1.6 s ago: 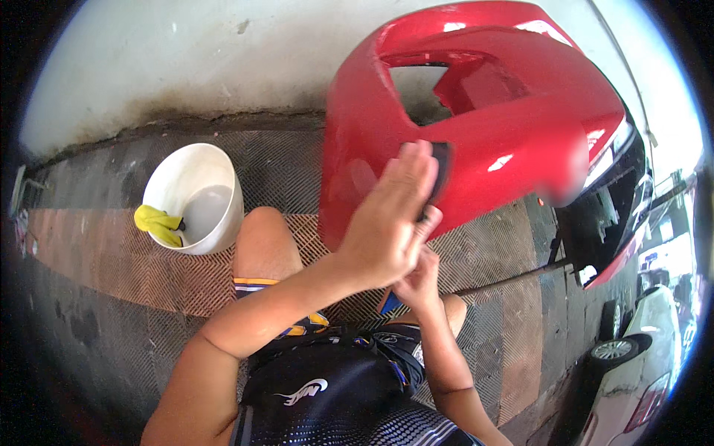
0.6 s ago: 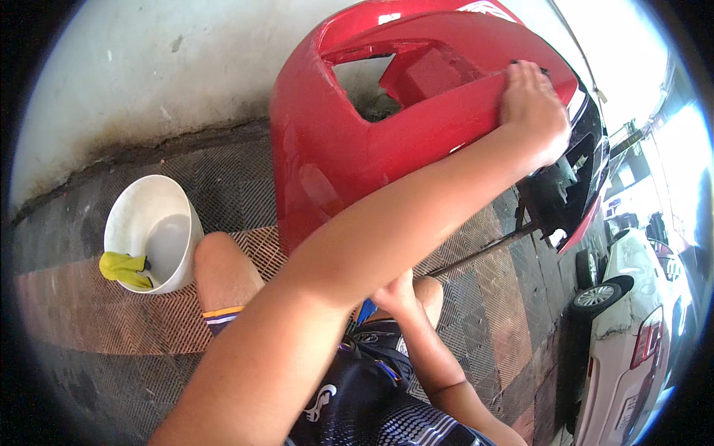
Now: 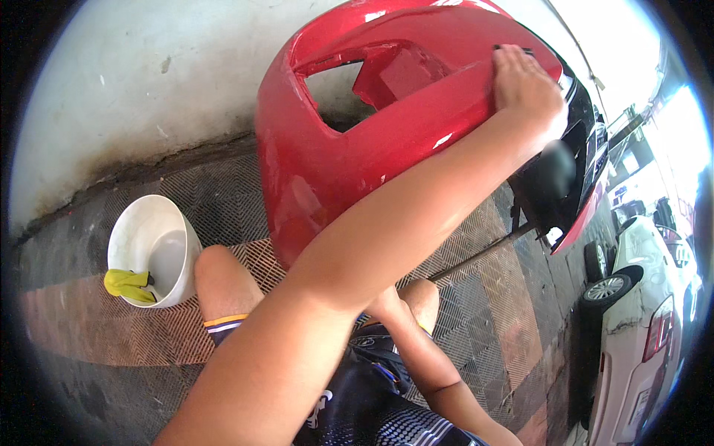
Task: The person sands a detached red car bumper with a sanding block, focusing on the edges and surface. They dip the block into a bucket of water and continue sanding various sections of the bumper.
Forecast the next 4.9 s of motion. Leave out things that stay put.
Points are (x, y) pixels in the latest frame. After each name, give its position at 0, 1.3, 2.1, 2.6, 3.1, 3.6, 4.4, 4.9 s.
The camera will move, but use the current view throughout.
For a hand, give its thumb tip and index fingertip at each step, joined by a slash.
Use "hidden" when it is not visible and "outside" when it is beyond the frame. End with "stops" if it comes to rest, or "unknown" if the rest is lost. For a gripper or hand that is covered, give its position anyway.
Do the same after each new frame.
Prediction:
black sandpaper-wrapped sanding block: (513, 58) (523, 127) (539, 94) (512, 57) (161, 249) (167, 254) (176, 262) (164, 274)
blue and reddish-brown sanding block: hidden (368, 312) (373, 310) (377, 314) (427, 349) (431, 371) (465, 310) (568, 340)
left hand: (550, 108)/(527, 69) (547, 163)/(537, 112) (557, 116)/(530, 80) (514, 72)/(500, 60) (150, 238)/(158, 241) (204, 275)/(203, 271) (176, 256)/(170, 253) (165, 255)/(167, 256)
right hand: (344, 281)/(346, 263) (335, 274)/(334, 254) (340, 270)/(342, 249) (349, 274)/(358, 257) (437, 314)/(418, 308) (449, 334)/(433, 324) (477, 274)/(460, 262) (501, 293)/(492, 287)

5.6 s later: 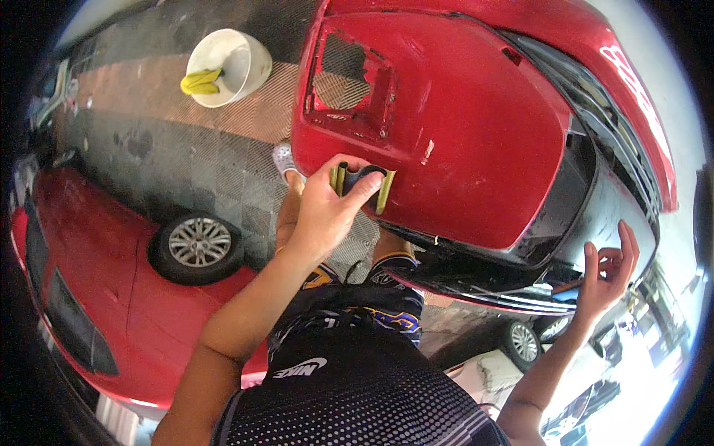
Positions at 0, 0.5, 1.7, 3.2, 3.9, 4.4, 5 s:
black sandpaper-wrapped sanding block: (363, 184) (464, 177) (469, 154) (484, 48) (424, 28) (531, 162) (534, 106)
blue and reddish-brown sanding block: (568, 290) (583, 247) stops
left hand: (376, 177)/(367, 172) (474, 191)/(435, 150) (490, 172)/(439, 141) (521, 87)/(479, 55) (471, 71)/(448, 35) (520, 190)/(525, 138) (524, 139)/(536, 100)
right hand: (590, 244)/(619, 226) (567, 189)/(596, 134) (566, 180)/(594, 136) stops

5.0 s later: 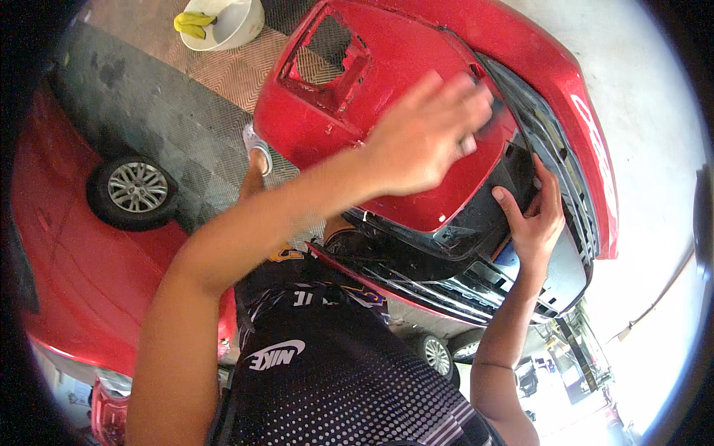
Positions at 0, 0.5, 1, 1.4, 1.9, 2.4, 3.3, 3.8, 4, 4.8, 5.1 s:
black sandpaper-wrapped sanding block: (484, 111) (463, 121) (439, 53) (481, 119) (475, 103) (487, 140) (421, 42) (396, 33) (395, 40) (331, 9) (340, 9)
left hand: (466, 138)/(487, 107) (480, 130)/(454, 100) (455, 56)/(428, 52) (487, 102)/(457, 84) (493, 109)/(462, 94) (494, 114)/(465, 98) (443, 47)/(408, 42) (412, 28)/(384, 32) (404, 31)/(378, 35) (348, 2)/(327, 11) (363, 5)/(340, 13)
right hand: (497, 190)/(537, 160) (495, 191)/(537, 157) (494, 191)/(537, 160) (494, 190)/(537, 159) (494, 190)/(536, 159) (494, 191)/(536, 159) (494, 190)/(537, 158) (499, 201)/(541, 166) (502, 205)/(544, 172) stops

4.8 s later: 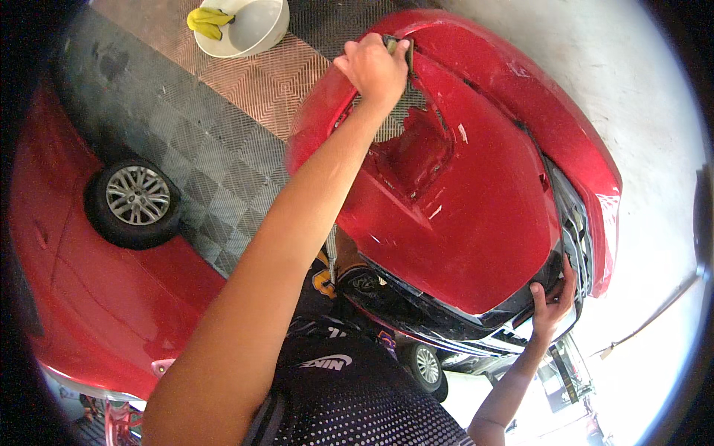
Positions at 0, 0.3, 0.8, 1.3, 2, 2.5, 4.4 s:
black sandpaper-wrapped sanding block: (398, 52) (411, 57) (463, 93) (545, 198) (436, 77) (472, 103) (439, 99)
left hand: (420, 49)/(393, 53) (438, 61)/(410, 62) (475, 94)/(449, 87) (541, 195)/(530, 185) (459, 78)/(427, 74) (490, 109)/(459, 102) (455, 99)/(423, 92)

